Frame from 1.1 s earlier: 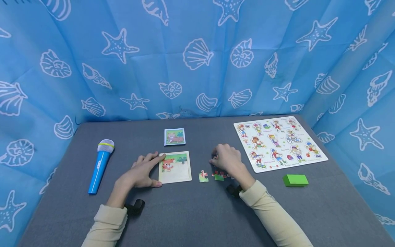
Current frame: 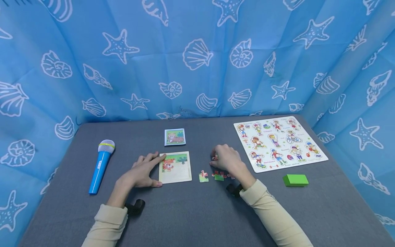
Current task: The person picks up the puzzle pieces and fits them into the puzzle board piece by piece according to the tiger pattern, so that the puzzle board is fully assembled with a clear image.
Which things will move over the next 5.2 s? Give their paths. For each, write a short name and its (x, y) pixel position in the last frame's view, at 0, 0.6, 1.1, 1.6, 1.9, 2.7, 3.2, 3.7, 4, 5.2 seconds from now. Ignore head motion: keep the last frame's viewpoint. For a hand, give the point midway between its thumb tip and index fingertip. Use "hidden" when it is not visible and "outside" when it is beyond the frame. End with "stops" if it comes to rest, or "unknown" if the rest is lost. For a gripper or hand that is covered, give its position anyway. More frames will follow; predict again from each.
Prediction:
orange tiger puzzle piece: (215, 157) (211, 156) (200, 157) (181, 163) (174, 166) stops
right hand: (214, 161) (210, 158) (198, 160) (179, 166) (173, 168) (175, 167) (175, 170) (176, 171) (176, 169) (198, 164)

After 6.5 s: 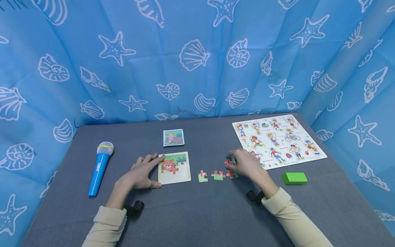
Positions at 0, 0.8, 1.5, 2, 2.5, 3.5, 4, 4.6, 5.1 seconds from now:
orange and teal puzzle piece: (230, 162) (230, 162) (230, 162) (228, 162) (225, 162) (201, 160) (187, 163) (182, 166) (181, 166)
right hand: (230, 162) (229, 163) (229, 163) (228, 162) (224, 163) (200, 161) (186, 165) (181, 168) (182, 169)

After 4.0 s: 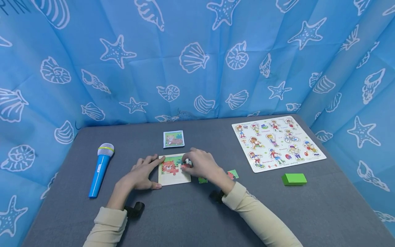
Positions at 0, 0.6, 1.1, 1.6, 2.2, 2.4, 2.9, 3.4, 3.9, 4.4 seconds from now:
right hand: (186, 166) (181, 169) (182, 170) (183, 168) (184, 170) (183, 169) (193, 170) (202, 175) (202, 181) (202, 180)

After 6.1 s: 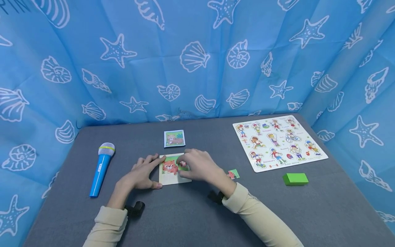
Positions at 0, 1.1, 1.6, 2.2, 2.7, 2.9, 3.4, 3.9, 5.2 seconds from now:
light green corner puzzle piece: (183, 167) (166, 176) stops
right hand: (182, 169) (165, 179) (168, 178) (168, 179) (169, 177) (169, 176) stops

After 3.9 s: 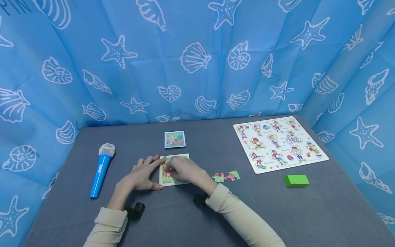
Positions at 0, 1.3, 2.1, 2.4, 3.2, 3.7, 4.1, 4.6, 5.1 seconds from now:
green and orange edge puzzle piece: (220, 178) (220, 178) (220, 178) (220, 178) (218, 177) (217, 176) (215, 176) (205, 175) (186, 175)
right hand: (171, 174) (172, 176) (204, 171) (217, 173) (219, 179) (218, 177) (216, 177) (207, 175) (188, 176)

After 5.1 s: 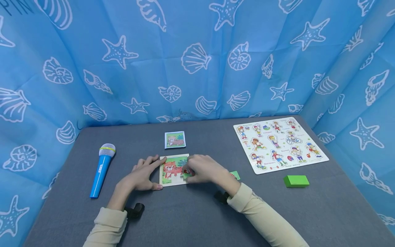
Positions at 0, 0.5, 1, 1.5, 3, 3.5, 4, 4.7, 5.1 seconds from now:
green and orange edge puzzle piece: (186, 175) (175, 177) stops
right hand: (188, 176) (178, 179) (176, 178) (178, 178) (201, 173) (231, 178) stops

